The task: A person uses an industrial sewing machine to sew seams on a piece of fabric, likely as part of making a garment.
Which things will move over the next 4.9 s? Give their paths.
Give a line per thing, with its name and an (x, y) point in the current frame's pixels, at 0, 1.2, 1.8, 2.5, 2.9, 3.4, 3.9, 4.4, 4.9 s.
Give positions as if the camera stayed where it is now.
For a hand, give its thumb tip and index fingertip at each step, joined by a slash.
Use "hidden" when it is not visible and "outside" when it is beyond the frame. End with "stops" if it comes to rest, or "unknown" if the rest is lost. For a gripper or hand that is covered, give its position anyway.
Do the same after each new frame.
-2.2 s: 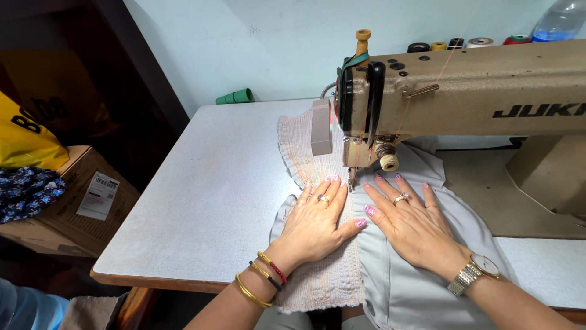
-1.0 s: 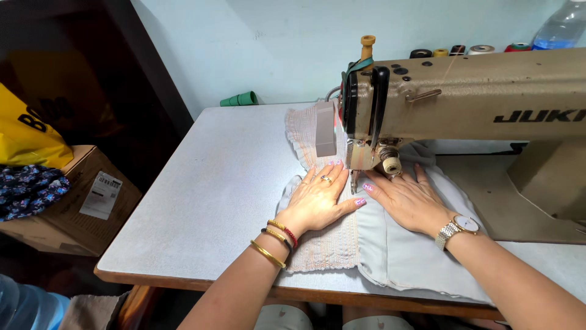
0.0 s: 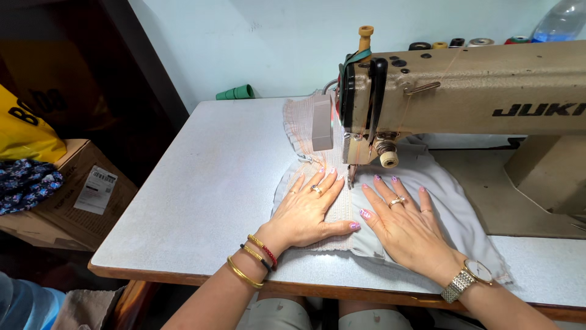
light gray garment with smocked pinkish panel: (357, 197) (344, 179) (342, 175) (339, 169) (337, 164) (334, 162) (334, 162) (291, 139) (270, 202)
left hand: (357, 228)/(343, 179) (360, 199)/(341, 155) (357, 199)/(339, 151) (351, 194)/(339, 147) (351, 182)/(337, 142) (328, 146)/(319, 131) (323, 152)/(306, 140) (301, 166)/(291, 171) (321, 235)/(302, 231)
right hand: (367, 215)/(365, 188) (363, 177)/(364, 166) (366, 193)/(363, 178) (368, 179)/(365, 168) (366, 169)/(363, 167) (360, 164)/(367, 170) (372, 178)/(365, 177) (307, 219)/(313, 197) (367, 210)/(382, 215)

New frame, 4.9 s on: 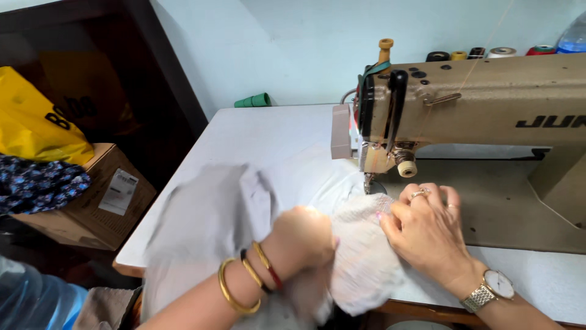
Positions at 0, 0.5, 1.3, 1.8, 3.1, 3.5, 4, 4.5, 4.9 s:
light gray garment with smocked pinkish panel: (288, 206) (345, 256) (370, 265) (372, 264) (370, 243) (370, 235) (373, 246) (373, 245) (372, 239)
left hand: (338, 241)/(319, 237) (361, 230)/(364, 194) (381, 235)/(357, 197) (380, 235)/(358, 198) (368, 204)/(359, 168) (373, 195)/(355, 159) (365, 220)/(362, 198) (361, 217)/(362, 193) (360, 206)/(361, 184)
right hand: (385, 218)/(400, 222) (375, 235)/(384, 203) (393, 233)/(388, 198) (394, 233)/(389, 199) (392, 203)/(389, 175) (385, 186)/(391, 174) (382, 225)/(384, 197) (387, 223)/(389, 194) (387, 213)/(388, 186)

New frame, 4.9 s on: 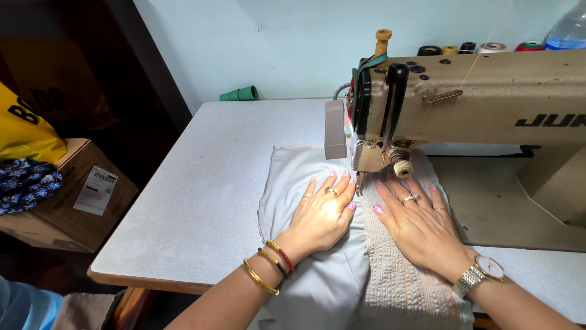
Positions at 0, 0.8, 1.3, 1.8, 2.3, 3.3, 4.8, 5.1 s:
light gray garment with smocked pinkish panel: (364, 240) (363, 235) (362, 231) (361, 224) (361, 225) (364, 223) (361, 212) (360, 212)
left hand: (352, 206)/(353, 183) (351, 186)/(354, 168) (349, 178)/(354, 161) (351, 170)/(355, 156) (352, 214)/(355, 195) (346, 199)/(350, 180) (348, 197)/(348, 187) (355, 219)/(352, 197)
right hand: (379, 214)/(380, 185) (373, 187)/(374, 173) (370, 178)/(373, 172) (360, 168)/(369, 164) (375, 207)/(382, 189) (383, 201)/(385, 179) (371, 178)/(373, 169) (375, 216)/(380, 192)

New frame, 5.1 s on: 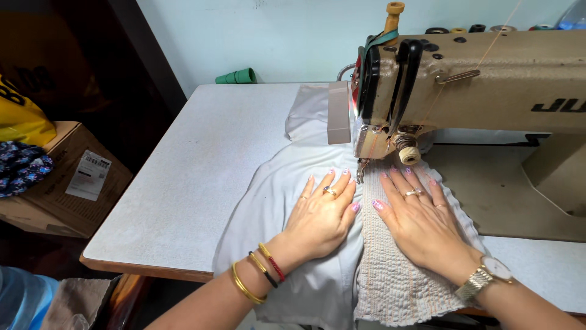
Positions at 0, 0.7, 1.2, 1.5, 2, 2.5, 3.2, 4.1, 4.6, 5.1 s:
light gray garment with smocked pinkish panel: (363, 200) (363, 198) (362, 192) (358, 188) (358, 187) (356, 185) (352, 175) (349, 165) (346, 160) (343, 159)
left hand: (357, 207)/(354, 184) (351, 194)/(355, 174) (350, 175)/(356, 158) (350, 165)/(357, 150) (361, 200)/(357, 180) (351, 196)/(355, 175) (349, 176)/(355, 159) (352, 151)/(358, 144) (349, 140)/(354, 134) (343, 138)/(341, 125)
right hand: (378, 204)/(383, 179) (384, 191)/(382, 169) (383, 174)/(384, 161) (377, 163)/(384, 161) (374, 195)/(375, 173) (378, 195)/(378, 174) (377, 177)/(378, 164) (365, 157)/(375, 160) (373, 155)/(383, 159) (379, 154)/(389, 163)

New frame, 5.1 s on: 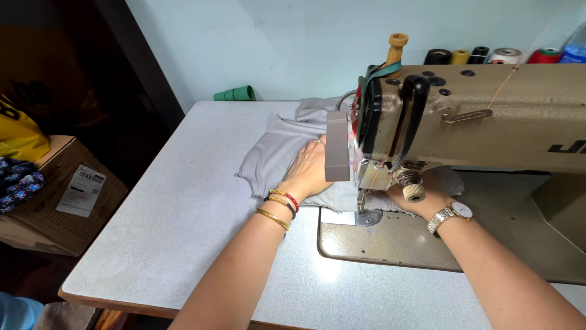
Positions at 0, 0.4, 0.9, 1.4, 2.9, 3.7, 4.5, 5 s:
light gray garment with smocked pinkish panel: (343, 187) (339, 188) (292, 211) (300, 259) (367, 302) (375, 283) (376, 264) (370, 271)
left hand: (343, 165)/(342, 150) (337, 163)/(321, 142) (318, 224)/(279, 234) outside/(307, 303) (375, 291)/(358, 229) (378, 256)/(352, 202) (375, 224)/(352, 177) (368, 257)/(358, 219)
right hand: (382, 184)/(393, 193) (382, 186)/(393, 200) (374, 219)/(387, 217) (399, 235)/(419, 201) (386, 265)/(379, 225) (392, 230)/(379, 198) (389, 204)/(380, 183) (372, 250)/(384, 208)

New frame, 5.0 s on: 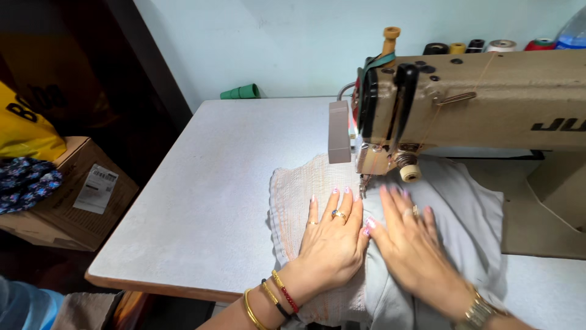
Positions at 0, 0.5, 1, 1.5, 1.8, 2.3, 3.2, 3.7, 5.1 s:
light gray garment with smocked pinkish panel: (371, 246) (376, 249) (375, 241) (374, 234) (370, 230) (374, 228) (373, 230) (372, 221) (365, 216)
left hand: (368, 232)/(359, 199) (374, 238)/(354, 198) (373, 225)/(353, 188) (372, 209)/(353, 178) (373, 202)/(352, 172) (384, 203)/(350, 162) (376, 244)/(356, 203) (375, 228)/(354, 190) (363, 230)/(355, 199)
right hand: (372, 227)/(383, 190) (387, 232)/(383, 198) (385, 220)/(383, 189) (382, 199)/(382, 183) (382, 192)/(385, 180) (372, 174)/(384, 168) (386, 226)/(379, 198) (383, 209)/(377, 184) (370, 243)/(374, 203)

